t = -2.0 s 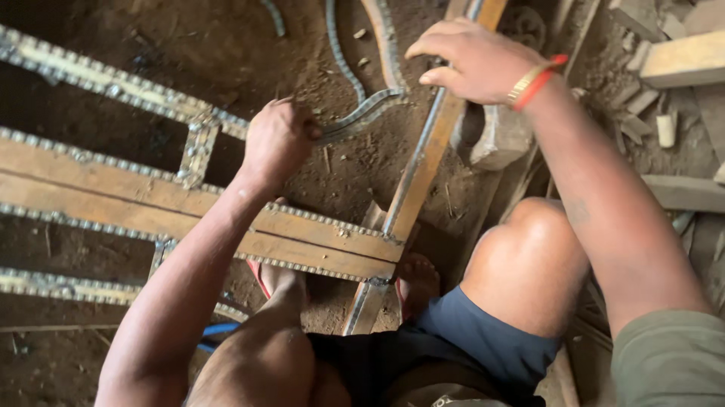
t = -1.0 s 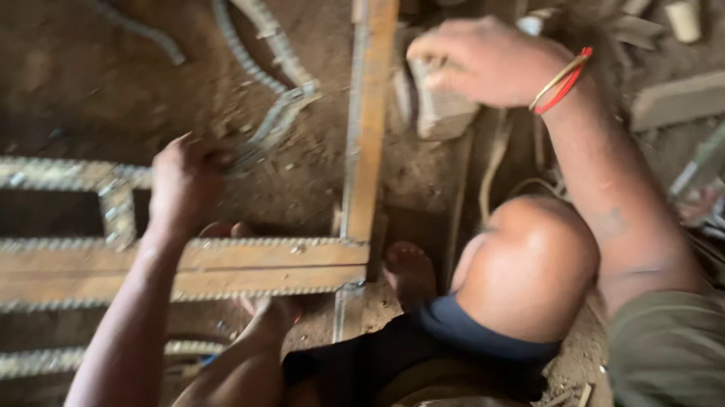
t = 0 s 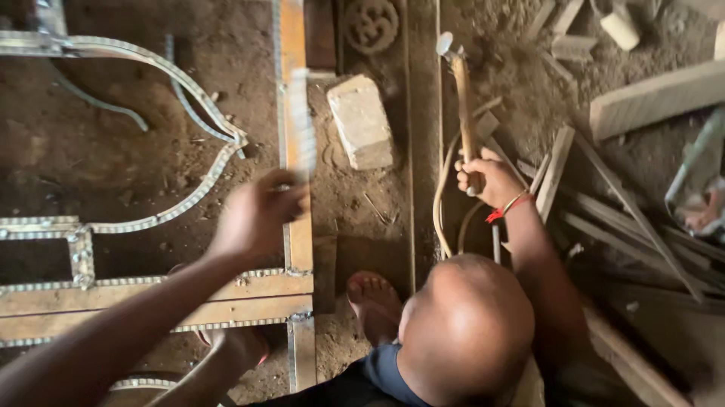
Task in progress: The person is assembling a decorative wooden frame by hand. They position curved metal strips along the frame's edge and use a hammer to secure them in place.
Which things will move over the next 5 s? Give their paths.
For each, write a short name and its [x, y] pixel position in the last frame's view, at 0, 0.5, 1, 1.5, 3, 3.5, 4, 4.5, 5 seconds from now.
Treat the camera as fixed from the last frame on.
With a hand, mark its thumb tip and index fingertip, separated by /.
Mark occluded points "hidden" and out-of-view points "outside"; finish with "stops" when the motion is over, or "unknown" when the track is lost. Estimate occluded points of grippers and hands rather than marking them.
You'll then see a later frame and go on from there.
curved metal strip: [304, 145] [387, 122] [392, 124] [390, 127] [391, 118] [354, 113] [367, 121] [355, 118] [356, 118]
wooden-handled hammer: [463, 102] [488, 106] outside [450, 70] [494, 180] [497, 196] [527, 185] [538, 64] [621, 38]
left hand: [300, 196]/[298, 194] [393, 149]/[401, 161] [396, 150]/[405, 164] [397, 148]/[406, 164] [396, 153]/[400, 163] [353, 149]/[367, 148] [355, 145]/[364, 157] [344, 147]/[351, 156] [350, 142]/[356, 158]
right hand: [467, 160]/[461, 153] [485, 146]/[488, 148] [534, 148]/[535, 149] [488, 146]/[480, 146] [489, 206]/[493, 207] [506, 231]/[503, 231] [517, 213]/[508, 212] [470, 120]/[474, 113] [524, 118]/[521, 129]

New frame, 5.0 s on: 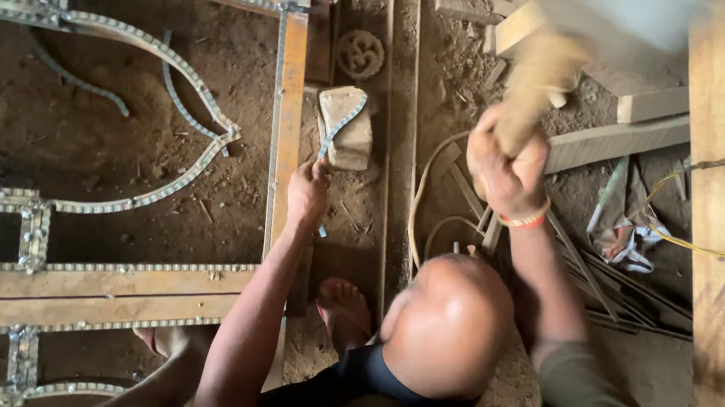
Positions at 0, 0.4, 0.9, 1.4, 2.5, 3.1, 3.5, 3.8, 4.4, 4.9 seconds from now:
curved metal strip: [328, 139] [329, 134] [331, 137] [350, 125] [351, 115] [353, 106] [347, 100] [344, 98] [339, 92] [332, 89]
wooden-handled hammer: [542, 77] [414, 129] [387, 144] [409, 200] [383, 107] [386, 137] [532, 77] [391, 146] [498, 79] [393, 145]
left hand: [322, 161]/[327, 176] [326, 156]/[331, 170] [328, 157]/[335, 169] [352, 166]/[355, 166] [353, 170]/[360, 183] [356, 153]/[364, 169] [356, 149]/[363, 161] [352, 148]/[364, 157] [352, 151]/[361, 165] [349, 147]/[359, 157]
right hand: [474, 141]/[472, 151] [412, 179]/[417, 183] [397, 182]/[403, 188] [424, 193]/[419, 202] [410, 148]/[406, 176] [412, 164]/[409, 186] [507, 172]/[474, 176] [412, 174]/[408, 198] [510, 166]/[473, 175] [421, 186]/[418, 208]

